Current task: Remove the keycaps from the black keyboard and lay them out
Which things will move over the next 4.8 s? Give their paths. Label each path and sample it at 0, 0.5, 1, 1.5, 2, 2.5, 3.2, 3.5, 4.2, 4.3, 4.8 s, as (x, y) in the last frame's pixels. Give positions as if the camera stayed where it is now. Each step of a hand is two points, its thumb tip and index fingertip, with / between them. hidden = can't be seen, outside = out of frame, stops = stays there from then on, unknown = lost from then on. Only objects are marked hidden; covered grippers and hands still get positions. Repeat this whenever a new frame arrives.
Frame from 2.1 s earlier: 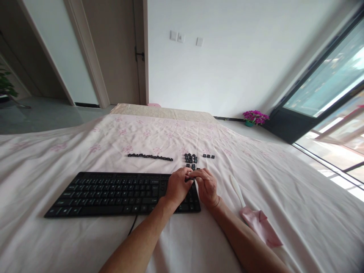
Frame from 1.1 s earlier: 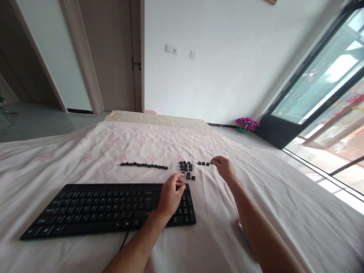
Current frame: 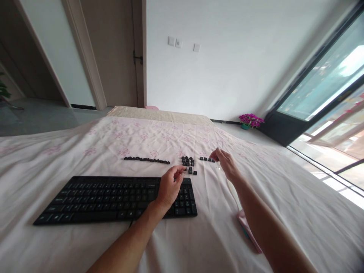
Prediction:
wire keycap puller: (218, 158) (188, 183) (183, 185) (189, 185) (189, 181) (184, 180) (202, 164) (208, 159) (194, 179) (194, 180) (197, 178)
small black keycap: hidden hidden hidden hidden (176, 181) (174, 178) (202, 162) stops
left hand: (183, 174)/(185, 169) (172, 188)/(180, 183) (173, 190)/(174, 193) (178, 196)/(179, 192) (178, 186)/(179, 181) (176, 182)/(177, 174) (174, 184)/(179, 178) (174, 184)/(179, 178) (174, 185)/(179, 181) stops
right hand: (217, 150)/(210, 157) (188, 174)/(180, 182) (177, 181)/(173, 192) (187, 183)/(180, 193) (192, 179)/(182, 181) (177, 179)/(173, 178) (204, 161)/(203, 162) (203, 158)/(203, 160) (199, 178)/(190, 176) (199, 181)/(190, 177) (201, 184)/(193, 180)

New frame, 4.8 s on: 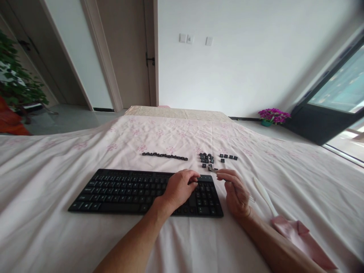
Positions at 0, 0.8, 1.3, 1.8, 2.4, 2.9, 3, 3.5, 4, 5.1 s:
wire keycap puller: (223, 174) (220, 174) (221, 174) (221, 177) (217, 188) (209, 183) (211, 184) (216, 186) (214, 179) hidden
small black keycap: hidden hidden hidden hidden hidden hidden hidden (199, 181) (200, 178) (228, 161)
left hand: (196, 184)/(201, 178) (196, 184)/(202, 177) (197, 184)/(201, 177) (195, 187)/(202, 178) (199, 191)/(205, 183) (201, 194)/(202, 191) (203, 196)/(202, 190) (205, 184)/(204, 183) (200, 182)/(199, 168) (197, 183)/(204, 179)
right hand: (229, 182)/(218, 177) (225, 181)/(216, 176) (225, 179)/(216, 174) (221, 178)/(214, 172) (220, 185)/(209, 189) (208, 181)/(204, 189) (211, 181)/(206, 189) (218, 187)/(209, 187) (206, 176)/(202, 175) (231, 159)/(229, 159)

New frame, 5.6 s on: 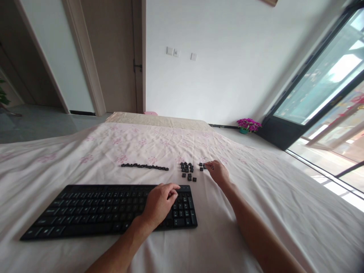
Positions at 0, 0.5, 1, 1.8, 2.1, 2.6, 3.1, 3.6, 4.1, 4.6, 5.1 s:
wire keycap puller: hidden hidden (207, 166) (188, 198) (191, 198) (196, 199) (187, 189) (201, 179) (199, 180) (197, 181) (194, 182)
small black keycap: hidden hidden hidden hidden hidden (181, 197) (180, 189) (193, 179) (211, 169) (209, 167) (206, 168)
left hand: (174, 194)/(180, 189) (173, 194)/(180, 189) (175, 197)/(181, 191) (185, 203)/(183, 200) (189, 196)/(184, 201) (184, 196)/(184, 196) (179, 194)/(178, 185) (181, 196)/(183, 186) (194, 240)/(194, 201) (188, 227)/(191, 196) (188, 213)/(186, 193)
right hand: (207, 165)/(206, 166) (203, 166)/(203, 167) (207, 158)/(200, 166) (184, 193)/(183, 203) (189, 195)/(185, 204) (196, 194)/(188, 200) (182, 188)/(175, 180) (196, 179)/(194, 178) (214, 169)/(213, 168) (211, 166)/(210, 165) (196, 171)/(189, 180)

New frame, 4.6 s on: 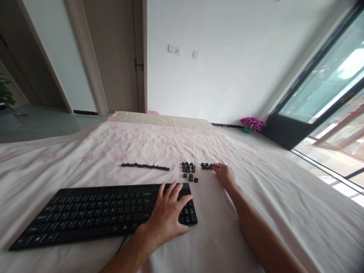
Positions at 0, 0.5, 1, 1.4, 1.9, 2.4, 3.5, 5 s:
wire keycap puller: (198, 182) (195, 184) (196, 189) (195, 194) (196, 194) (194, 196) (193, 178) hidden
long black keycap: hidden hidden hidden hidden hidden hidden (180, 188) (213, 173)
left hand: (189, 231)/(193, 198) (189, 216)/(187, 194) (189, 213)/(187, 193) (189, 213)/(190, 197) (189, 213)/(190, 199) (195, 201)/(191, 201) (183, 191)/(180, 177) (176, 186)/(180, 177)
right hand: (214, 167)/(213, 166) (198, 173)/(190, 181) (191, 185)/(191, 193) (186, 194)/(189, 201) (190, 190)/(191, 202) (192, 186)/(192, 203) (190, 174)/(190, 183) unknown

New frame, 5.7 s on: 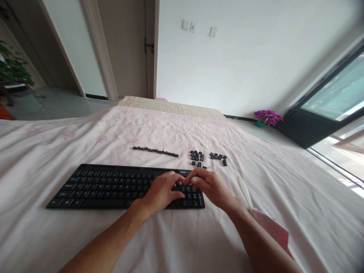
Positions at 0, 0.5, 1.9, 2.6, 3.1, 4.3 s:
small black keycap: hidden hidden (184, 175) (181, 175) (179, 174) (213, 156)
left hand: (183, 194)/(185, 184) (185, 194)/(184, 191) (181, 185)/(187, 172) (183, 173)/(181, 167) (181, 171)/(177, 164) (172, 173)/(177, 169)
right hand: (191, 177)/(187, 182) (183, 189)/(182, 194) (193, 176)/(187, 176) (185, 178)/(182, 174) (185, 176)/(181, 171) (217, 156)/(215, 156)

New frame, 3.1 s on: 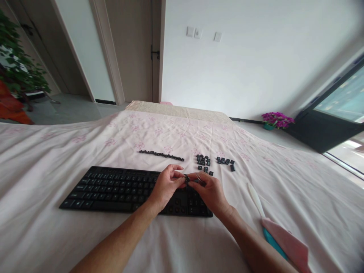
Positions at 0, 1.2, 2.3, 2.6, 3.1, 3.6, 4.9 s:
wire keycap puller: (200, 181) hidden hidden (210, 184) (199, 192) (206, 198) (203, 184)
small black keycap: (187, 180) (221, 162) (221, 166) stops
left hand: (188, 177)/(183, 169) (178, 178)/(184, 174) (183, 187)/(190, 185) (191, 195)/(194, 187) (196, 198)/(194, 194) (200, 195)/(194, 196) (191, 188)/(189, 176)
right hand: (191, 182)/(188, 177) (225, 161)/(222, 161) unknown

